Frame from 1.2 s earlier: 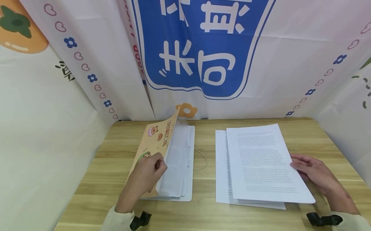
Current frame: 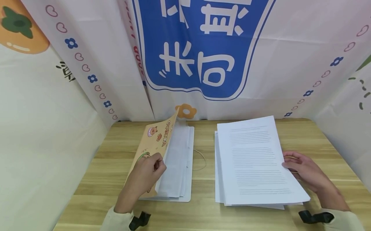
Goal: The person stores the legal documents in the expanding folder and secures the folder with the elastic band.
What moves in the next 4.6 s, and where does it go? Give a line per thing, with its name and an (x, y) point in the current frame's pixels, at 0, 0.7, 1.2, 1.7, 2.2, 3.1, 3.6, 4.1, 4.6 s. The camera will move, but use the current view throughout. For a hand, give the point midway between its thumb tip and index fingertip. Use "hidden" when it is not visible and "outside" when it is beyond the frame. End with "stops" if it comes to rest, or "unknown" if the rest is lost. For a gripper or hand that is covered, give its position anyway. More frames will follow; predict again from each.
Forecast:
stack of printed white documents: (256, 160) (229, 168) (218, 165) (220, 160) (213, 165) (201, 152) (188, 159) (179, 161) (176, 161)
right hand: (274, 159) (245, 157) (234, 152) (235, 144) (224, 146) (217, 141) (204, 153) (189, 159) (183, 161)

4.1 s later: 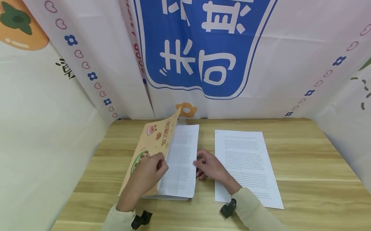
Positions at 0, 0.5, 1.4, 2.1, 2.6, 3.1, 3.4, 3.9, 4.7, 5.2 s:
left hand: (157, 164) (158, 165) (159, 165) (160, 165) (160, 166) (162, 169) stops
right hand: (189, 158) (183, 160) (180, 158) (177, 159) (182, 161) (203, 156) (228, 155) (248, 167) (254, 164) (254, 158)

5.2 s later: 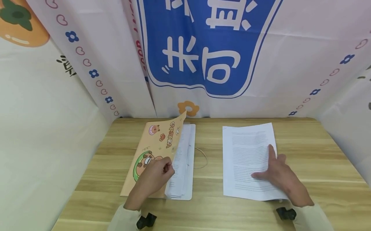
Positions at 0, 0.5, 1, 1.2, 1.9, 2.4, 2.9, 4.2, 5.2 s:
stack of printed white documents: (252, 161) (234, 152) (235, 152) (237, 152) (239, 152) (238, 152) (243, 151) (246, 151) (240, 148)

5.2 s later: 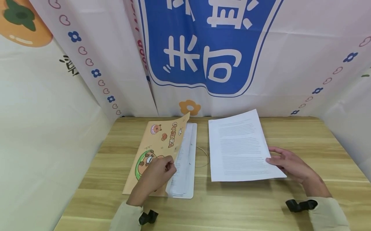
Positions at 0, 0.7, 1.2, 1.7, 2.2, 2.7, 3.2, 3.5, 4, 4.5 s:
stack of printed white documents: (241, 147) (219, 153) (209, 152) (200, 152) (194, 157) (195, 153) (191, 155) (190, 155) (188, 154) (186, 155)
right hand: (260, 154) (239, 152) (228, 151) (218, 157) (210, 161) (212, 160) (205, 162) (200, 162) (192, 162) (187, 165)

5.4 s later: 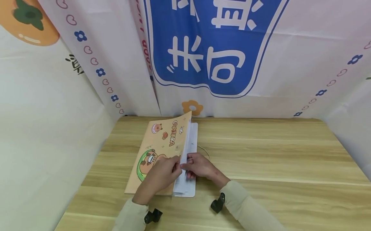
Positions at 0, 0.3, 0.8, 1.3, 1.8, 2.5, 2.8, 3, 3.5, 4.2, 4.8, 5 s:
thin tan elastic band: (207, 153) (207, 153) (207, 153) (207, 153) (207, 153) (203, 151) (202, 158) (202, 159) (199, 160) (203, 158) (191, 158) (186, 157)
left hand: (174, 168) (174, 168) (175, 169) (177, 170) (181, 170) (173, 162) stops
right hand: (177, 165) (177, 166) (177, 164) (181, 163) (194, 157) (200, 153) (198, 153) (196, 155) (195, 160) (200, 157) (186, 155) (182, 157)

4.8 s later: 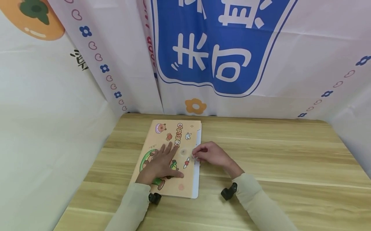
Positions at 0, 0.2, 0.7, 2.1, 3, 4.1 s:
thin tan elastic band: (195, 157) (190, 156) (187, 154) (181, 151) (180, 151) hidden
right hand: (189, 154) (185, 155) (182, 155) (178, 153) (177, 154) unknown

